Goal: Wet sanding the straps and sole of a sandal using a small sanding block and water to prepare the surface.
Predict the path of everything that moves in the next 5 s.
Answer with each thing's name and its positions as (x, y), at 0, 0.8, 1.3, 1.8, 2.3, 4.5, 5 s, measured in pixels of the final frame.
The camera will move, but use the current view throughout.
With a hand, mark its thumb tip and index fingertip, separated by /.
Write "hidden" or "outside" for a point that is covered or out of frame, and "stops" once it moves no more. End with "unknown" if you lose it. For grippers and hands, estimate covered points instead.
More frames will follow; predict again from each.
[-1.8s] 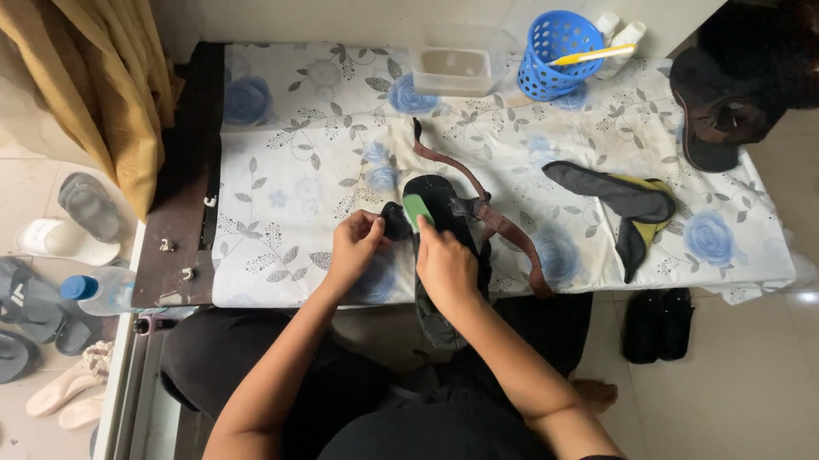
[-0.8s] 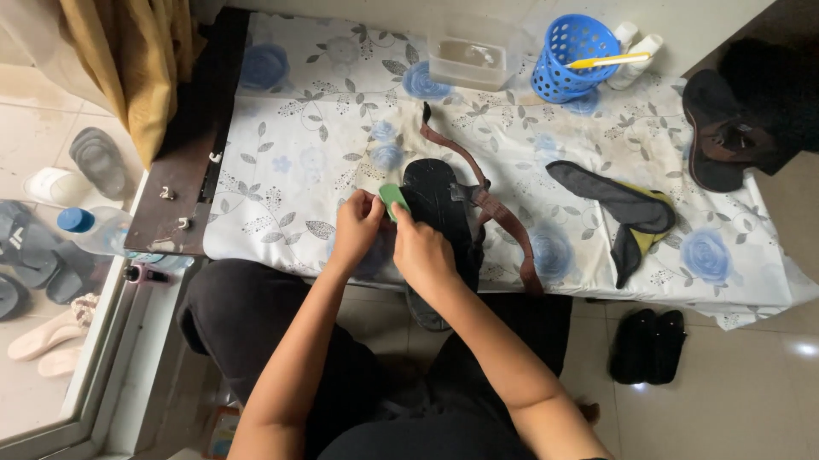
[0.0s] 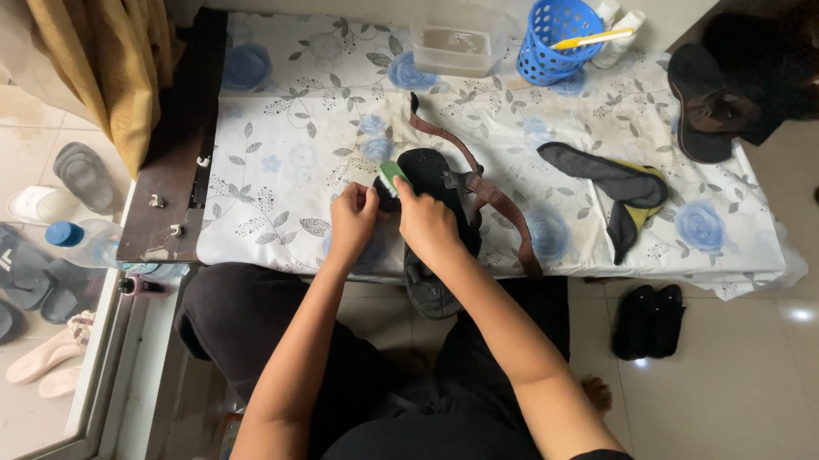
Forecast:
green scrub brush with white bristles: (394, 180) (406, 182) (396, 179) (398, 186) (435, 204) hidden (426, 177)
left hand: (376, 190)/(379, 200) (377, 190)/(378, 196) (375, 190)/(379, 195) (374, 187)/(377, 194) (392, 195)/(379, 185) (414, 192)/(413, 171) (413, 202)/(410, 181)
right hand: (410, 210)/(398, 183) (416, 220)/(408, 185) (401, 216)/(395, 182) (409, 224)/(399, 190) (447, 230)/(439, 201) (477, 51)/(478, 57) (436, 203)/(430, 181)

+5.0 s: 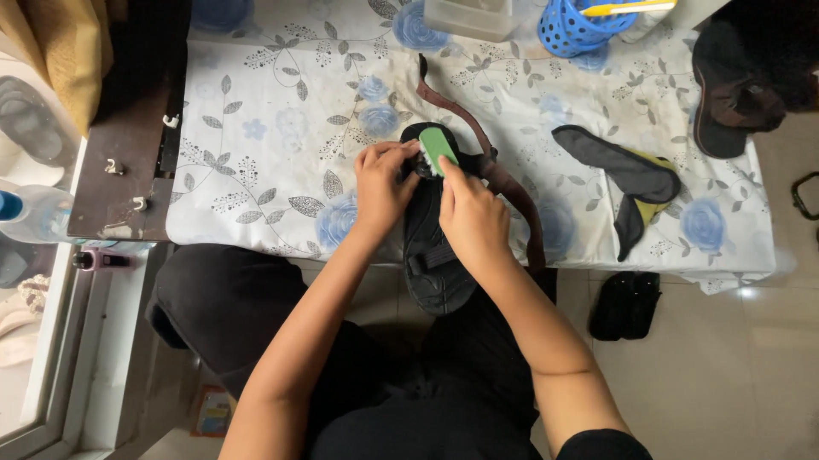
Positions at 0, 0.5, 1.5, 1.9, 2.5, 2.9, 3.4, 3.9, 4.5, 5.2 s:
green scrub brush with white bristles: (439, 152) (434, 149) (431, 191) (430, 172) (430, 177) (431, 188) (431, 163) (426, 147) (435, 177) (447, 137)
right hand: (448, 183)/(443, 157) (436, 182)/(433, 160) (433, 216)/(429, 196) (433, 202)/(431, 185) (431, 201)/(427, 183) (435, 212)/(430, 195) (433, 192)/(430, 174) (429, 182)/(427, 161) (440, 215)/(437, 193) (478, 129)/(453, 129)

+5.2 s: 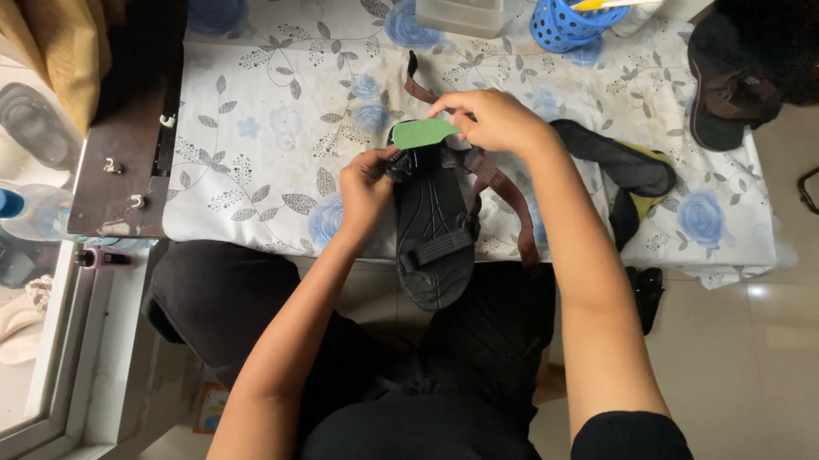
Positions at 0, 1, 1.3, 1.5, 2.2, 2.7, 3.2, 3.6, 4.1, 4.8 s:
green scrub brush with white bristles: (426, 132) (416, 150) (406, 153) (418, 142) (422, 136) (411, 155) (440, 110) outside outside (429, 149)
left hand: (403, 166)/(399, 154) (402, 160)/(400, 149) (403, 160)/(399, 149) (403, 157)/(400, 145) (396, 160)/(401, 152) (401, 154)/(400, 149) (396, 160)/(402, 142) (396, 150)/(385, 123) (392, 146)/(388, 129) (390, 178)/(401, 156)
right hand: (456, 123)/(432, 123) (410, 140)/(429, 114) (405, 144)/(419, 113) (412, 137)/(429, 116) (412, 130)/(432, 103) (404, 143)/(422, 117) (432, 95)/(454, 86) outside (496, 3)/outside (438, 131)/(456, 135)

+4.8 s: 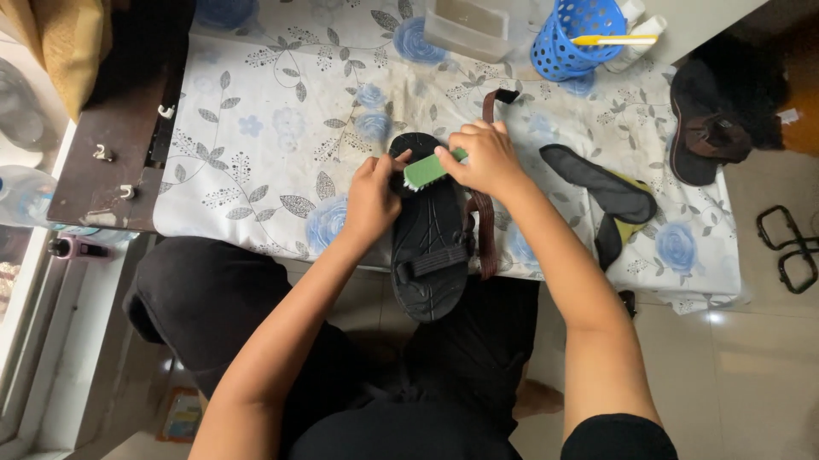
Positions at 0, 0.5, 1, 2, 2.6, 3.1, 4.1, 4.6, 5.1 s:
green scrub brush with white bristles: (430, 167) (419, 173) (433, 155) (432, 147) (410, 182) (425, 155) (418, 174) (410, 166) (440, 147)
left hand: (389, 193)/(402, 173) (405, 184)/(407, 172) (401, 174)/(401, 167) (403, 176)/(401, 168) (409, 173)/(405, 157) (406, 175)/(402, 160) (384, 183)/(401, 158) (399, 179)/(403, 167) (388, 185)/(406, 165)
right hand: (440, 150)/(457, 157) (413, 157)/(444, 162) (428, 140)/(457, 152) (430, 137)/(453, 148) (410, 168)/(443, 161) (418, 156)/(453, 152) (419, 166)/(449, 159) (408, 162)/(440, 157) (430, 147)/(458, 147)

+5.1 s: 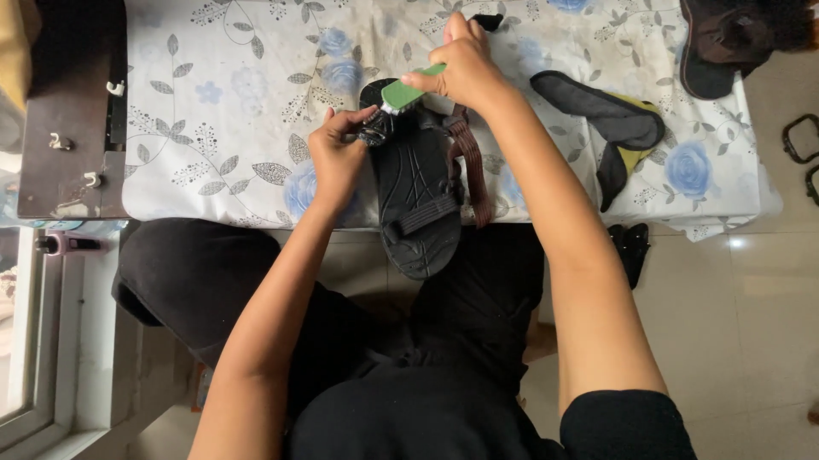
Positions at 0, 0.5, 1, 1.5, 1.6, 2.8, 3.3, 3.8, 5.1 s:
green scrub brush with white bristles: (409, 88) (371, 125) (375, 130) (402, 96) (367, 138) (359, 119) (381, 101) (398, 93) (376, 115)
left hand: (359, 138)/(374, 113) (367, 130)/(368, 133) (374, 130)/(373, 118) (376, 127)/(372, 113) (376, 126)/(370, 108) (368, 124)/(346, 84) (370, 126)/(346, 80) (368, 123)/(367, 108) (368, 121)/(363, 106)
right hand: (397, 88)/(431, 86) (366, 104)/(408, 106) (368, 118)/(408, 109) (388, 97)/(424, 93) (361, 135)/(399, 113) (357, 103)/(387, 86) (372, 91)/(412, 96) (389, 89)/(429, 87) (369, 104)/(406, 90)

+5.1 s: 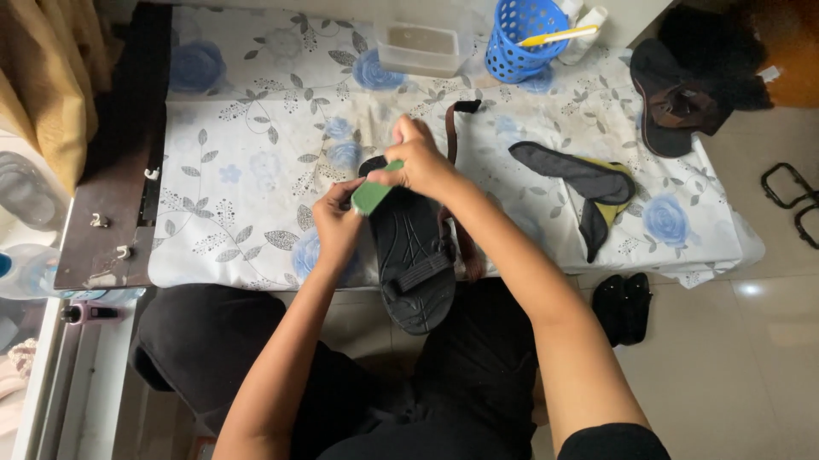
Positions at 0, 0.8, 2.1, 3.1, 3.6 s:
green scrub brush with white bristles: (376, 189) (383, 170) (378, 189) (370, 162) (367, 205)
left hand: (369, 195)/(365, 183) (365, 195)/(361, 184) (366, 197)/(361, 185) (340, 182)/(353, 187) (333, 198)/(353, 203)
right hand: (370, 181)/(402, 167) (372, 166)/(407, 158) (375, 183)/(407, 174) (383, 183)/(405, 193) (373, 251)/(384, 210)

